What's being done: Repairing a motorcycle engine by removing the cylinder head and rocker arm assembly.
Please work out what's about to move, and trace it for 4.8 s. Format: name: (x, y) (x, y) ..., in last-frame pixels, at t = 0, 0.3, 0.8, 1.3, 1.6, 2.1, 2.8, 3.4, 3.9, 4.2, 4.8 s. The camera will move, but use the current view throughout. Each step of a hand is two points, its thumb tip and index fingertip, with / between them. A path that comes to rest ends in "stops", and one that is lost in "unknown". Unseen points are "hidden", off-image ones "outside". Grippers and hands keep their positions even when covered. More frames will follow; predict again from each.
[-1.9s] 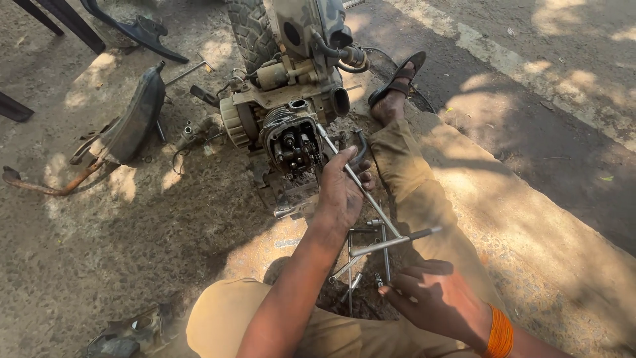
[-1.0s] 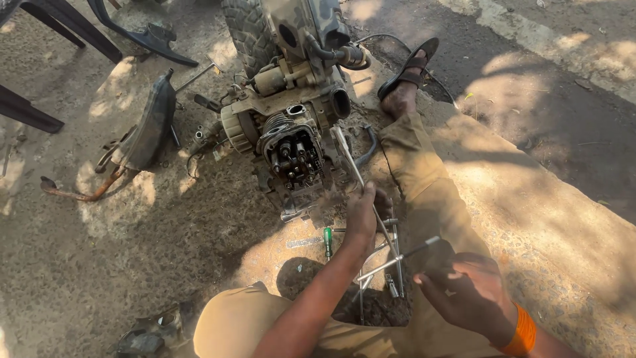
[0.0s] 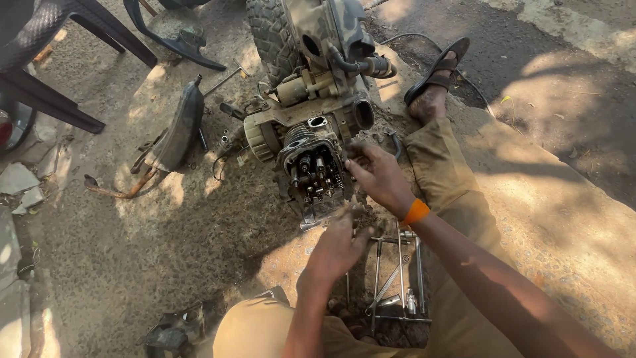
long engine bolt: hidden hidden hidden hidden hidden hidden (346, 164) (341, 168) (338, 157) (340, 151) (338, 162)
left hand: (372, 231)/(356, 231) (337, 221)/(321, 212) (336, 219)/(324, 204) (332, 220)/(318, 207) (326, 188)/(284, 161) (332, 184)/(295, 162) (334, 196)/(290, 167) (329, 195)/(292, 174) stops
right hand: (348, 165)/(347, 152) (334, 149)/(333, 141) (361, 178)/(362, 168) (342, 166)/(342, 162) (338, 167)/(337, 162) (345, 172)/(345, 178) (351, 153)/(348, 170) (347, 162)/(346, 175) (343, 161)/(342, 176) (344, 159)/(346, 179) (341, 157)/(338, 176)

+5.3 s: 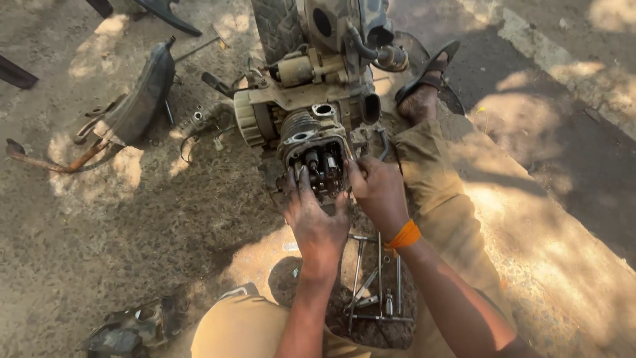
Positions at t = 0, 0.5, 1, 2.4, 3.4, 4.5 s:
long engine bolt: (350, 157) (349, 161) (353, 164) (350, 154) (350, 202) (370, 208)
left hand: (342, 193)/(299, 169) (328, 195)/(290, 167) (310, 187)/(291, 171) (341, 186)/(296, 163) (341, 186)/(290, 168) (362, 199)/(367, 190)
right hand: (349, 162)/(355, 172) (356, 175)/(352, 158) (356, 171)/(353, 163) (351, 154)/(350, 174) (351, 216)/(357, 232) (387, 230)/(375, 251)

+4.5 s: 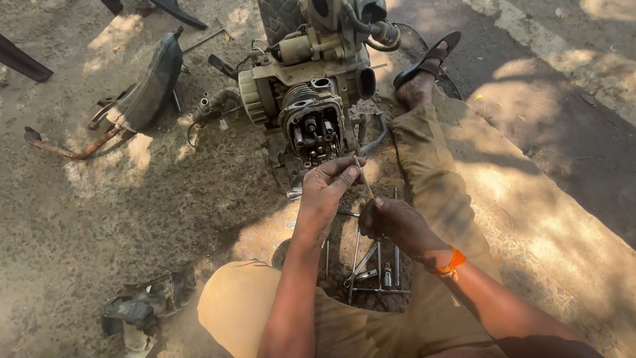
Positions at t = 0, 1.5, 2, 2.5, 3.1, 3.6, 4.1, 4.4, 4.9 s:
long engine bolt: (364, 179) (380, 166) (384, 164) outside (220, 302) hidden hidden hidden hidden
left hand: (355, 171)/(361, 162) (381, 161)/(376, 161) (386, 168)/(378, 166) outside (223, 304)/(222, 306) (211, 339)/(212, 341) outside (160, 297)/(154, 287) (278, 183)/(269, 175)
right hand: (380, 200)/(369, 220) (384, 186)/(381, 184) (379, 221)/(381, 221) (368, 248)/(370, 240) (372, 268)/(366, 260) (365, 255)/(364, 246) (368, 246)/(362, 229) (360, 213)/(358, 193) (338, 179)/(337, 165)

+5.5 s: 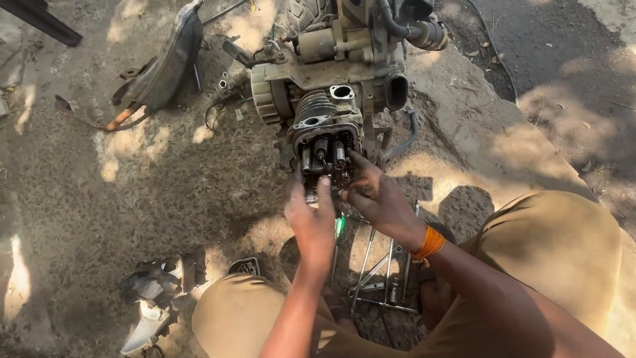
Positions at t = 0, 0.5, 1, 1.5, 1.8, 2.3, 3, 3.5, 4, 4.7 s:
rocker arm assembly: (326, 169) (329, 171) (331, 208) (321, 225) (338, 214) (334, 214) (326, 211) (342, 213) (344, 207) (332, 216)
left hand: (324, 178)/(307, 170) (330, 185)/(308, 170) (325, 218)/(306, 204) (310, 230)/(292, 207) (326, 218)/(318, 210) (309, 206)/(322, 200) (301, 194)/(324, 197) (316, 202)/(327, 192) (312, 194)/(332, 201) (295, 187)/(340, 187)
right hand: (344, 199)/(356, 151) (347, 198)/(357, 155) (346, 233)/(355, 193) (343, 244)/(345, 205) (359, 220)/(357, 195) (362, 210)/(355, 198) (351, 235)/(347, 202) (362, 234)/(364, 204) (365, 231)/(366, 203) (347, 245)/(347, 224)

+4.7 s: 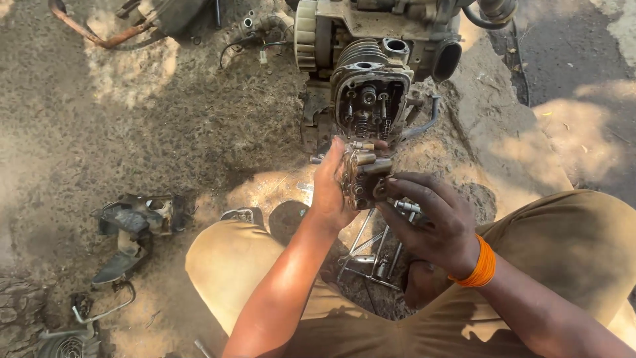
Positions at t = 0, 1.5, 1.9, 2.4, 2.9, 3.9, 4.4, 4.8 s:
rocker arm assembly: (364, 175) (364, 174) (366, 174) (367, 173) (375, 166) (340, 209) (338, 205) (352, 173)
left hand: (330, 136)/(379, 145) (335, 135)/(378, 141) (335, 135)/(379, 140) (336, 135)/(378, 139) (354, 133)/(366, 135) (327, 169)/(385, 204) (329, 160)/(383, 201) (328, 142)/(371, 159)
right hand: (383, 206)/(392, 182) (384, 206)/(387, 179) (381, 209)/(389, 184) (380, 205)/(393, 178) (394, 181)/(396, 162) (393, 232)/(401, 202) (385, 240)/(403, 207) (394, 190)/(402, 173)

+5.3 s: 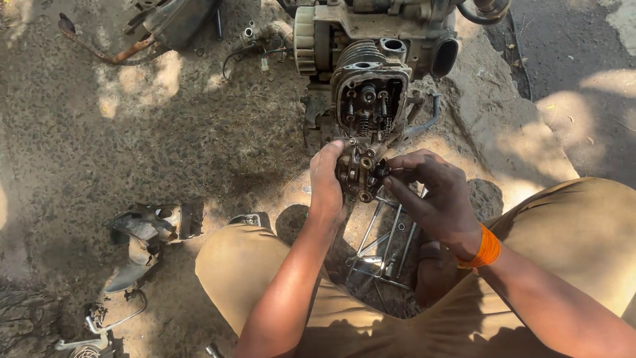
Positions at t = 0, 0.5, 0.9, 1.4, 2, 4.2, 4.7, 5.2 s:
rocker arm assembly: (361, 171) (361, 173) (340, 174) (344, 174) (359, 165) (186, 272) (192, 354) (233, 244)
left hand: (338, 144)/(355, 145) (336, 142)/(358, 145) (313, 139)/(359, 150) (318, 138)/(361, 148) (331, 142)/(353, 139) (185, 273)/(172, 251) (192, 340)/(184, 347) (248, 241)/(219, 243)
right hand: (389, 183)/(392, 165) (392, 179)/(389, 170) (393, 181)/(390, 180) (383, 194)/(384, 185) (388, 181)/(384, 152) (422, 217)/(426, 172) unknown

